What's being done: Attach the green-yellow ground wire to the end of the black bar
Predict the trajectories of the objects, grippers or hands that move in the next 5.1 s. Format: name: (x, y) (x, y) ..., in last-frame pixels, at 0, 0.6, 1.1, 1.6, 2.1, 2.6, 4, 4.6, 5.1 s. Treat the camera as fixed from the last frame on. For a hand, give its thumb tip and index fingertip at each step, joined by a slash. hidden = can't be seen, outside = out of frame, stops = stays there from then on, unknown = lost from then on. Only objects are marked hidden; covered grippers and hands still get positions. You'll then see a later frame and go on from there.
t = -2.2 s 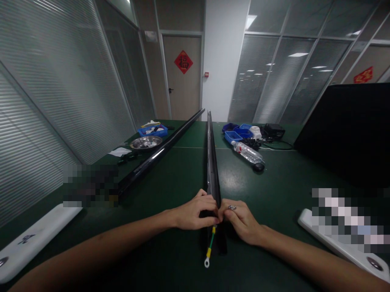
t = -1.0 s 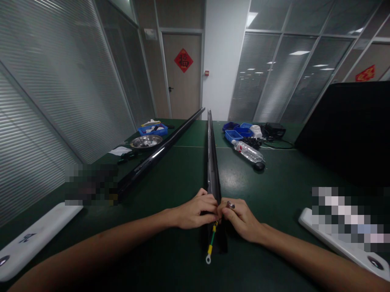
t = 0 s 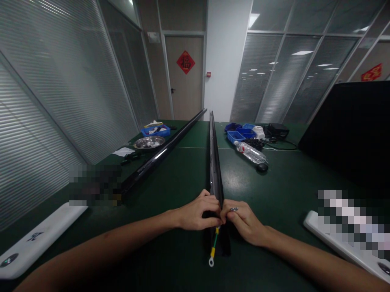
small metal screwdriver: (233, 210) (233, 209) (233, 210) (232, 209) (234, 210) (233, 210) (233, 209) (235, 208) (231, 202)
right hand: (228, 212)/(224, 226) (224, 211)/(224, 224) (227, 212)/(224, 226) (225, 211)/(223, 225) (226, 213)/(224, 225) (225, 212)/(224, 224) (225, 212)/(224, 223) (228, 213)/(221, 222) (225, 210)/(219, 212)

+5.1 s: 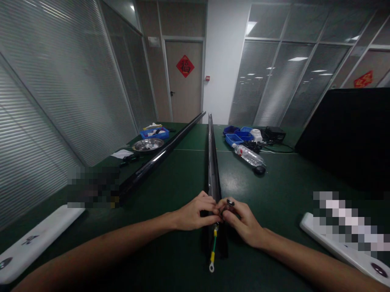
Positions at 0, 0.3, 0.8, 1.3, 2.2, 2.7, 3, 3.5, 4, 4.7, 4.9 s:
left hand: (221, 222)/(221, 224) (222, 224)/(218, 224) (223, 227)/(219, 225) stops
right hand: (224, 212)/(217, 214) (224, 210)/(220, 220) (224, 211)/(220, 222) stops

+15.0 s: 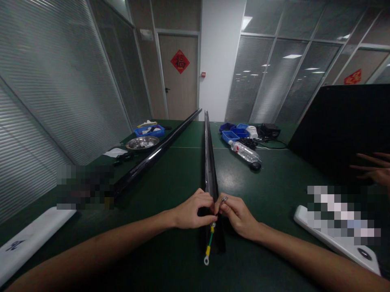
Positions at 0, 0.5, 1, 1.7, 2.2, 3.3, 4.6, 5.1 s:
small metal screwdriver: (224, 200) (222, 198) (221, 200) (226, 203) (226, 205) (227, 208) (226, 205) (226, 204)
right hand: (221, 206)/(216, 217) (220, 203)/(216, 215) (218, 207)/(215, 216) (218, 211)/(218, 219) (217, 213)/(217, 221) (218, 215)/(217, 223) (217, 211)/(218, 220) (219, 210)/(217, 220)

